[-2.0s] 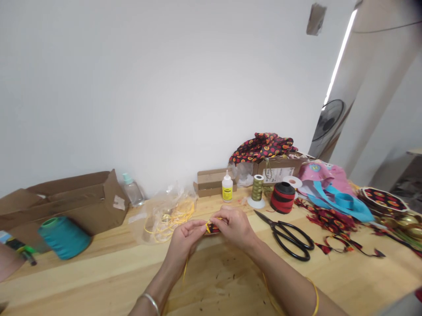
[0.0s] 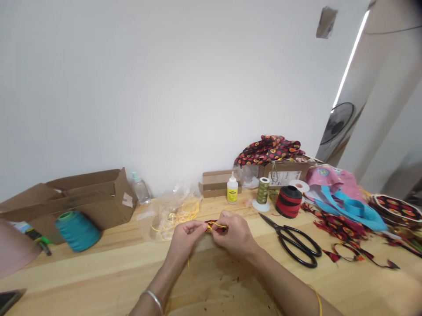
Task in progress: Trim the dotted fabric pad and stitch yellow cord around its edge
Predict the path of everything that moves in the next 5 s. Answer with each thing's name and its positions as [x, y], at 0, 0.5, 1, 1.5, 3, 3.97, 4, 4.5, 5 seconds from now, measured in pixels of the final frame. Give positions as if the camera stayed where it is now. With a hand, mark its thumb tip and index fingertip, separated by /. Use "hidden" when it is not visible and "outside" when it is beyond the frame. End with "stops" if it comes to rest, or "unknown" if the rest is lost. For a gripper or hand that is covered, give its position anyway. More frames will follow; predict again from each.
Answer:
yellow cord: [210, 226] [212, 233] [212, 237] [212, 236] [213, 235] [213, 233] [213, 233] [214, 233] [210, 229]
left hand: [208, 225]/[210, 227] [211, 232]/[213, 235] [211, 237]/[214, 243] [211, 234]/[212, 244] [213, 233]/[214, 237] [214, 232]/[216, 232] [214, 232]/[216, 232] [213, 231]/[216, 230] [209, 227]/[210, 228]

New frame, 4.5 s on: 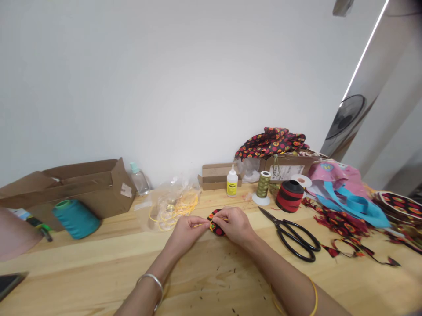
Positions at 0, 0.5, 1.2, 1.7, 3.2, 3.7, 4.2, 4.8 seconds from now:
yellow cord: [212, 225] [208, 221] [210, 224] [212, 227] [205, 226] [204, 221] [210, 224] [207, 224]
left hand: [210, 223]/[214, 222] [207, 219]/[208, 220] [208, 224]/[210, 227] [209, 224]/[210, 227] [204, 219]/[206, 225] [199, 210]/[202, 220] [198, 225]/[203, 221] [206, 225]/[210, 228]
right hand: [215, 217]/[211, 222] [214, 217]/[215, 224] [214, 228]/[203, 211] [217, 212]/[219, 219] [207, 221]/[200, 218] [213, 213]/[205, 217] [226, 196]/[224, 197] [207, 228]/[204, 226]

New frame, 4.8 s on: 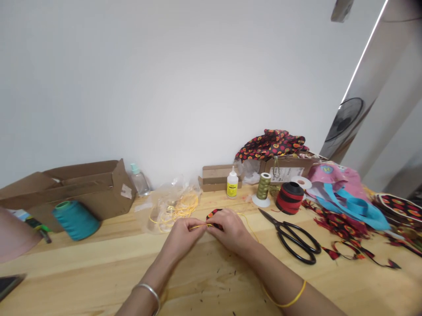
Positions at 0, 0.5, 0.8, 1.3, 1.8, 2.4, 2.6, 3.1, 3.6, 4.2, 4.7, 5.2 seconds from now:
left hand: [206, 226]/[211, 229] [207, 227]/[209, 228] [211, 227]/[210, 231] [211, 228]/[211, 230] [208, 224]/[209, 225] [209, 223]/[211, 229] [209, 225]/[210, 230] [210, 222]/[209, 224] stops
right hand: [208, 229]/[204, 227] [213, 224]/[209, 228] stops

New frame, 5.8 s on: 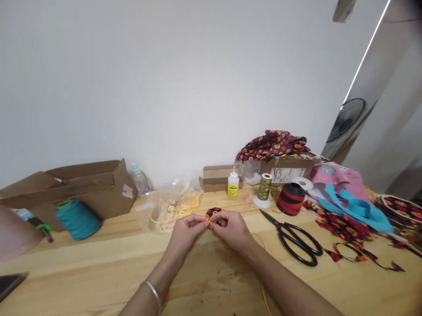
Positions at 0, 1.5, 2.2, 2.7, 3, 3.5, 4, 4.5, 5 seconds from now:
right hand: [213, 224]/[209, 222] [212, 228]/[208, 225] [213, 223]/[211, 222] [215, 225]/[213, 228] [219, 225]/[221, 230] [253, 238]/[273, 240] [213, 222]/[210, 231] [216, 221]/[209, 225] [219, 217]/[211, 220]

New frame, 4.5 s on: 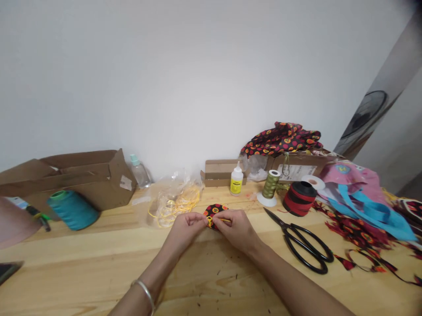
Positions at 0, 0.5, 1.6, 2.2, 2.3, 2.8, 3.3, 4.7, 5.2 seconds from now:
left hand: [211, 220]/[211, 223] [213, 219]/[212, 218] [216, 226]/[216, 229] [212, 216]/[211, 217] [212, 216]/[211, 219] [213, 218]/[215, 218] [218, 222]/[219, 221] [217, 220]/[220, 220] [216, 218]/[218, 222]
right hand: [216, 219]/[209, 223] [220, 215]/[212, 218] [216, 215]/[210, 217] [223, 208]/[221, 215] [224, 207]/[222, 214] [225, 208]/[223, 214] [221, 209]/[218, 213] [216, 214]/[211, 219] [216, 213]/[214, 218]

